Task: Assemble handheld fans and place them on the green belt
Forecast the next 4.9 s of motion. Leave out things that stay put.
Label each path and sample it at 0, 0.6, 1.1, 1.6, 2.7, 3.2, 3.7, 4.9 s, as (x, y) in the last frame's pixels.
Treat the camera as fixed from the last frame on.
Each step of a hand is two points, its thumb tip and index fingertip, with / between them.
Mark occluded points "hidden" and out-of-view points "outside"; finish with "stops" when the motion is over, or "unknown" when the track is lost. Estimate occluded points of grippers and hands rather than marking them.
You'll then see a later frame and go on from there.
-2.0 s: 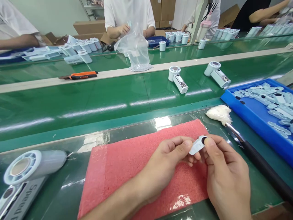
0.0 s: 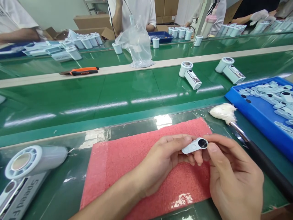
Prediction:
light blue oblong cover plate: (195, 146) (185, 137) (240, 142) (270, 142) stops
small black disc: (203, 144) (179, 132) (214, 147) stops
light blue cover plate with black disc: hidden hidden hidden hidden hidden (182, 149) (188, 153) (165, 200)
light blue handheld fan: hidden hidden hidden hidden outside outside hidden (169, 194)
left hand: (194, 136)/(202, 160) (199, 137)/(187, 128) unknown
right hand: (208, 143)/(202, 141) (197, 146)/(198, 131) (267, 147)/(256, 144) outside/(285, 123) unknown

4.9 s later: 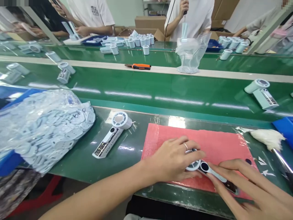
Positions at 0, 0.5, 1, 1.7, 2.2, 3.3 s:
light blue cover plate with black disc: (212, 171) (210, 185) (208, 199) (200, 174) (199, 174) (203, 150)
light blue handheld fan: (209, 172) (209, 173) (206, 188) (201, 167) (200, 167) (221, 155)
left hand: (202, 173)/(203, 157) (205, 174)/(202, 160) (202, 205)/(203, 173) (205, 183)/(199, 155) (203, 179)/(198, 157) (207, 152)/(208, 148)

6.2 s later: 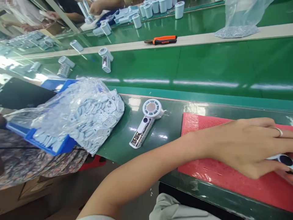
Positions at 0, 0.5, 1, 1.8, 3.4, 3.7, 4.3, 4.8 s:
light blue cover plate with black disc: (287, 161) (288, 163) outside outside (292, 182) (265, 185) (272, 187) hidden
light blue handheld fan: (285, 163) (285, 165) outside (287, 161) (292, 181) (262, 175) (267, 177) (261, 177)
left hand: (289, 166)/outside (285, 163)/outside (285, 162)/(289, 165) (284, 161)/outside (287, 177)/(286, 184) (270, 195)/(260, 157) (269, 189)/(267, 158) (259, 185)/(263, 163)

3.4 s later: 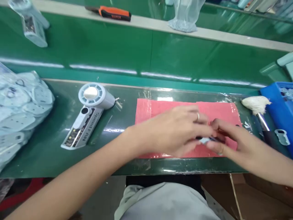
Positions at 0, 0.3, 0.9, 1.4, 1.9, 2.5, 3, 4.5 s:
light blue cover plate with black disc: (206, 141) (194, 149) (197, 149) hidden hidden (194, 149) hidden hidden
light blue handheld fan: (206, 140) (192, 142) (194, 142) (193, 144) (194, 143) (193, 142) (194, 143) (197, 143)
left hand: (202, 138)/(202, 143) (195, 154)/(192, 129) (195, 150)/(195, 128) (191, 150)/(194, 132) (192, 151)/(194, 131) (190, 151)/(194, 130) (195, 148)/(196, 130) (196, 148)/(197, 130)
right hand: (205, 142)/(212, 141) (192, 150)/(195, 133) (195, 149)/(195, 130) (199, 151)/(194, 134) (199, 149)/(197, 131) (200, 149)/(193, 133) (192, 151)/(194, 133) (195, 150)/(198, 132)

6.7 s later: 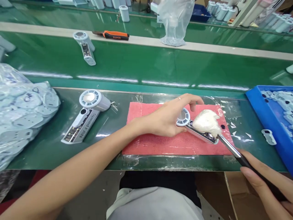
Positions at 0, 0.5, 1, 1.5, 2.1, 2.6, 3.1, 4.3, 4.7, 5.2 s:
light blue cover plate with black disc: (194, 126) (195, 127) (195, 135) (203, 140) (191, 144) (190, 144) (194, 146) hidden hidden hidden
light blue handheld fan: (195, 128) (195, 128) (195, 135) (201, 135) (192, 139) (190, 138) (195, 140) stops
hammer with white wrapped head and black grip: hidden hidden (264, 140) (250, 128) stops
left hand: (186, 126)/(205, 107) (186, 125)/(204, 106) (183, 127)/(193, 130) (192, 133)/(197, 135) (189, 144)/(198, 130) (189, 143)/(196, 132) (192, 145)/(199, 133) (192, 145)/(198, 135) (191, 145)/(198, 136) (189, 145)/(197, 135)

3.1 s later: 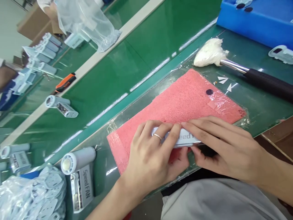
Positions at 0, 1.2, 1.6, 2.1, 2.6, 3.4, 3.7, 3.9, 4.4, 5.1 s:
light blue cover plate with black disc: (184, 145) hidden hidden hidden hidden (186, 145) (186, 146) (186, 146) (185, 145) (166, 117)
light blue handheld fan: (182, 137) (182, 137) (184, 136) (184, 137) (184, 137) (186, 137) (185, 138) (185, 137) (183, 137) (162, 113)
left hand: (183, 145)/(181, 127) (183, 144)/(183, 129) (183, 144)/(183, 130) (182, 144)/(182, 129) (180, 143)/(182, 130) (185, 150)/(183, 128) (184, 150)/(184, 129) (187, 151)/(183, 128) (181, 150)/(185, 128) (159, 124)/(133, 84)
right hand: (193, 143)/(182, 128) (190, 144)/(180, 126) (189, 145)/(180, 125) (191, 144)/(183, 125) (193, 143)/(185, 126) (184, 148)/(185, 125) (183, 148)/(184, 126) (185, 146)/(182, 127) (185, 145)/(180, 128) (176, 129)/(167, 108)

